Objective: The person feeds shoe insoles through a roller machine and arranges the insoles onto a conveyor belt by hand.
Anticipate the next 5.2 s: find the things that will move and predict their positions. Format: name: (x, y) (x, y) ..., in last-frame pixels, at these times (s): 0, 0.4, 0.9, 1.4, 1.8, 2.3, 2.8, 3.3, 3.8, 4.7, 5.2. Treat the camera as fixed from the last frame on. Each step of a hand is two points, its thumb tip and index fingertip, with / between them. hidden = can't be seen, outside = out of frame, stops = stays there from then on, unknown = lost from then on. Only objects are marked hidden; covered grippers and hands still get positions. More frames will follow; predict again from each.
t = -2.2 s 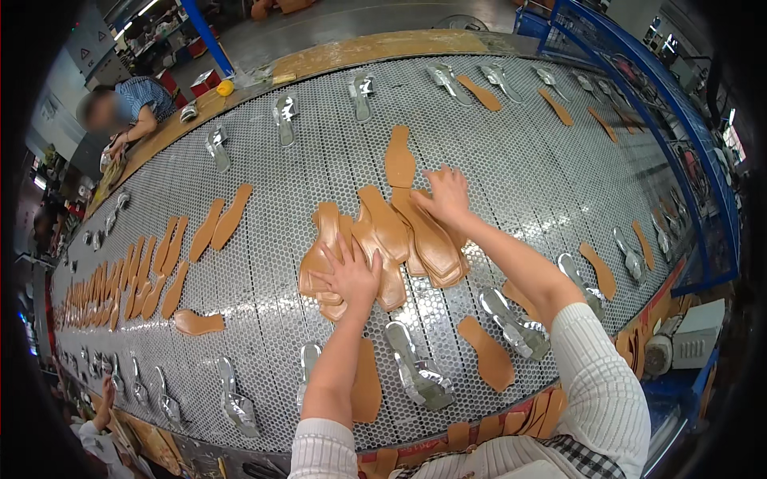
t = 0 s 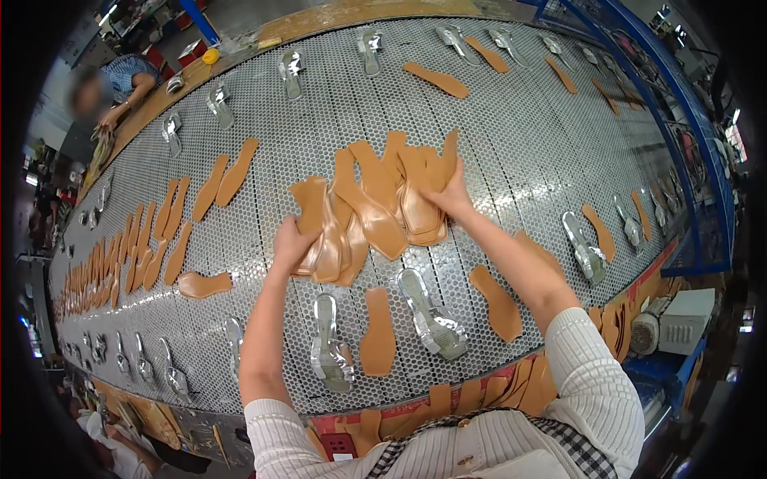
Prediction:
large stack of tan insoles: (374, 210) (371, 204) (383, 193) (363, 208) (354, 210) (299, 175) (307, 221) (302, 195) (322, 239) (315, 261) (323, 226)
small stack of tan insoles: (204, 284) (204, 284) (204, 284) (204, 284) (204, 284) (204, 284) (204, 284) (204, 284) (204, 284) (204, 284) (179, 270)
left hand: (313, 229)/(295, 223) (320, 208)/(305, 204) (352, 210)/(321, 195) (346, 205)/(335, 200) (345, 218)/(335, 204) (291, 233)/(267, 198) (310, 243)/(306, 215) (296, 225)/(278, 179) (318, 248)/(311, 212) (243, 269)/(246, 247) (189, 280)/(184, 270)
right hand: (427, 185)/(455, 155) (423, 192)/(462, 161) (427, 174)/(430, 166) (377, 190)/(390, 179) (364, 208)/(365, 192) (332, 227)/(339, 158) (340, 238)/(324, 191) (315, 227)/(324, 204) (337, 261)/(323, 202) (326, 243)/(320, 241) (334, 209)/(333, 208)

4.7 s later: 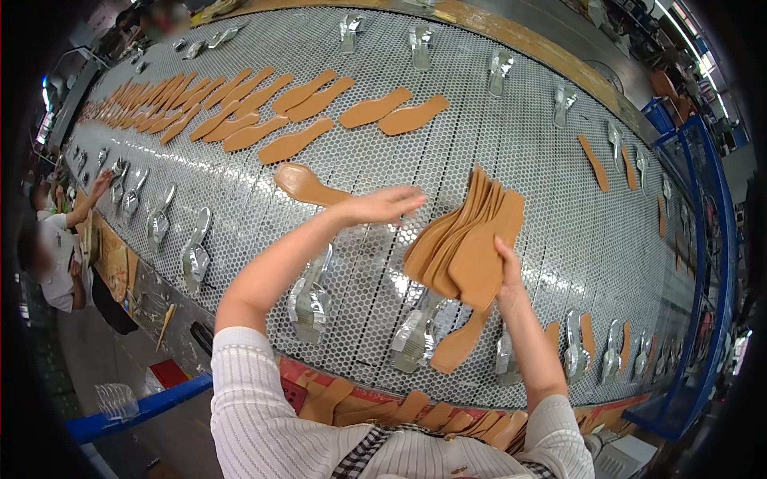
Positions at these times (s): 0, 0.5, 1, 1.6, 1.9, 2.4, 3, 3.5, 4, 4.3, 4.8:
large stack of tan insoles: (467, 243) (470, 217) (476, 221) (472, 220) (473, 222) (471, 221) (476, 223) (476, 221) (482, 223) stops
small stack of tan insoles: (309, 187) (297, 153) (350, 132) (363, 115) (417, 124) (325, 90) (382, 133) (361, 157) (283, 145) (253, 138) (240, 128)
left hand: (418, 207)/(417, 187) (301, 170)/(301, 157) (355, 129)/(358, 109) (374, 117)/(369, 104) (420, 126)/(419, 112) (338, 92)/(337, 80) (374, 143)/(382, 121) (350, 165)/(356, 143) (273, 151)/(282, 138) (241, 147)/(245, 134) (230, 140)/(223, 102)
right hand: (494, 237)/(479, 229) (495, 211)/(486, 209) (495, 217)/(490, 216) (493, 218)/(492, 216) (494, 220)/(493, 217) (495, 220)/(493, 219) (496, 218)/(495, 217) (496, 217)/(495, 216) (500, 219)/(496, 219) stops

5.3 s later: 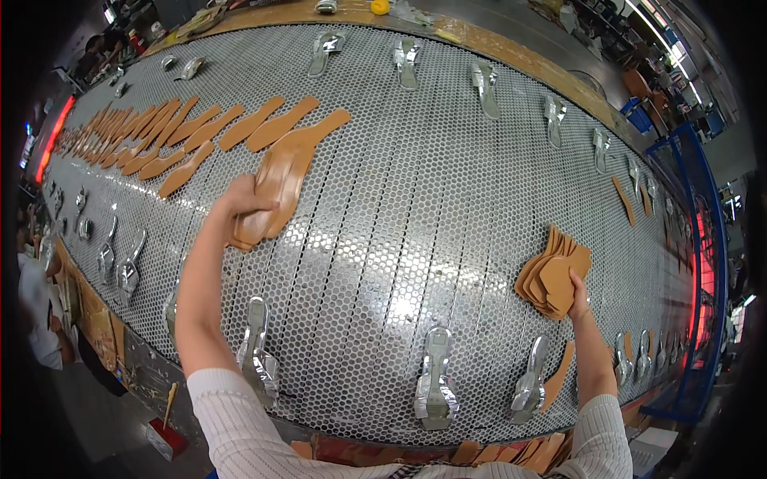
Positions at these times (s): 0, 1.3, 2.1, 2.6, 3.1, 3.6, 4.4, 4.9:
large stack of tan insoles: (552, 274) (557, 278) (432, 242) (429, 256) (413, 299) (392, 311) outside outside
small stack of tan insoles: (273, 192) (310, 146) (381, 221) (387, 245) hidden hidden hidden hidden
left hand: (275, 211)/(259, 189) (311, 147)/(296, 128) (391, 210)/(362, 193) (405, 243)/(393, 228) (369, 314)/(368, 261) (364, 322)/(355, 280) outside outside
right hand: (573, 269)/(562, 268) (578, 273)/(566, 273) (454, 232)/(451, 226) (446, 250)/(434, 244) (424, 321)/(442, 264) (400, 348)/(410, 302) outside outside

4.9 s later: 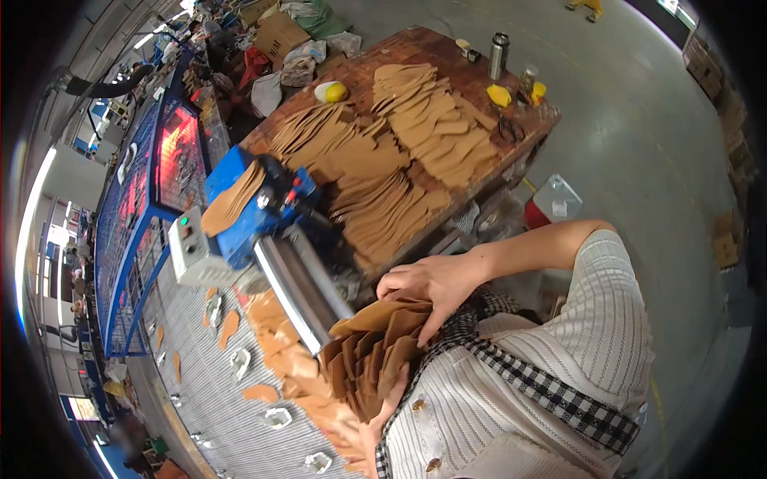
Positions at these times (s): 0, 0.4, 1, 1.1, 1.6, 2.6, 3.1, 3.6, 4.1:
large stack of tan insoles: (374, 353) (423, 171) (440, 145) (444, 141) (437, 146) (429, 168) (436, 165) stops
left hand: (401, 365)/(377, 343) (427, 190)/(391, 165) (447, 165)/(445, 138) (440, 161)/(440, 133) (436, 167)/(405, 148) (417, 173)/(401, 179) (397, 249)/(395, 250) (391, 262)/(389, 263) (407, 241)/(404, 243)
right hand: (425, 336)/(387, 295) (432, 173)/(408, 164) (422, 100)/(412, 117) (424, 96)/(413, 109) (458, 160)/(442, 146) (453, 160)/(438, 146) (457, 171)/(439, 151) (449, 172)/(435, 157) (445, 173)/(436, 149)

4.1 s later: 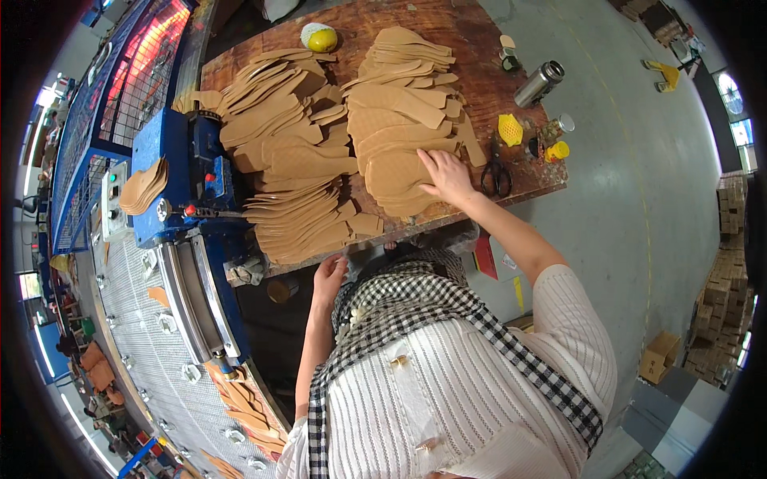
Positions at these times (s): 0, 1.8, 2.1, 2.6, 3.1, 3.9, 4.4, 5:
fanned handful of glossy tan insoles: hidden hidden hidden hidden hidden (319, 171) (324, 197) (188, 357)
left hand: (343, 258)/(342, 253) (376, 176)/(370, 186) (356, 177)/(376, 188) (359, 169)/(384, 180) (331, 250)/(348, 248) (277, 341)/(281, 339) (209, 361)/(215, 352) (134, 328)/(137, 314)
right hand: (422, 184)/(421, 150) (417, 149)/(408, 144) (409, 175)/(408, 152) (416, 182)/(392, 171) (322, 207)/(314, 181) (318, 184)/(312, 172) (330, 205)/(333, 196) (214, 365)/(202, 350)

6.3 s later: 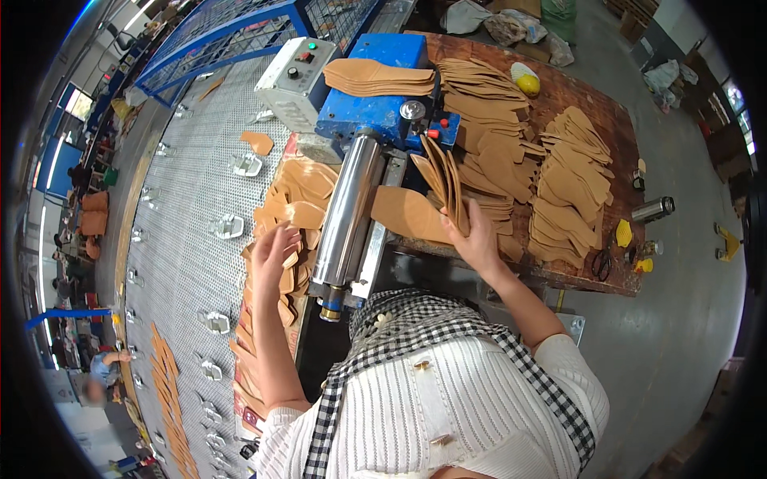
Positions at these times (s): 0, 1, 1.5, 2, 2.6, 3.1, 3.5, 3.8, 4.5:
fanned handful of glossy tan insoles: (443, 182) (470, 165) (479, 199) (394, 202) (271, 232) (279, 237) (319, 223) (399, 215) (466, 238)
tan insole: (401, 212) (307, 172) (248, 219) (243, 232) (204, 246) (214, 259) (245, 252) (170, 198) hidden
left hand: (282, 231)/(285, 222) (308, 179)/(298, 159) (244, 234)/(242, 208) (233, 241)/(245, 221) (226, 250)/(193, 243) (226, 245)/(205, 232) (244, 259)/(236, 246) (188, 186)/(196, 186) (257, 236)/(266, 233)
right hand: (441, 220)/(452, 206) (472, 199)/(441, 188) (491, 224)/(450, 210) (377, 258)/(366, 232) (266, 291)/(269, 284) (278, 291)/(281, 299) (326, 277)/(309, 270) (424, 273)/(393, 249) (458, 260)/(457, 252)

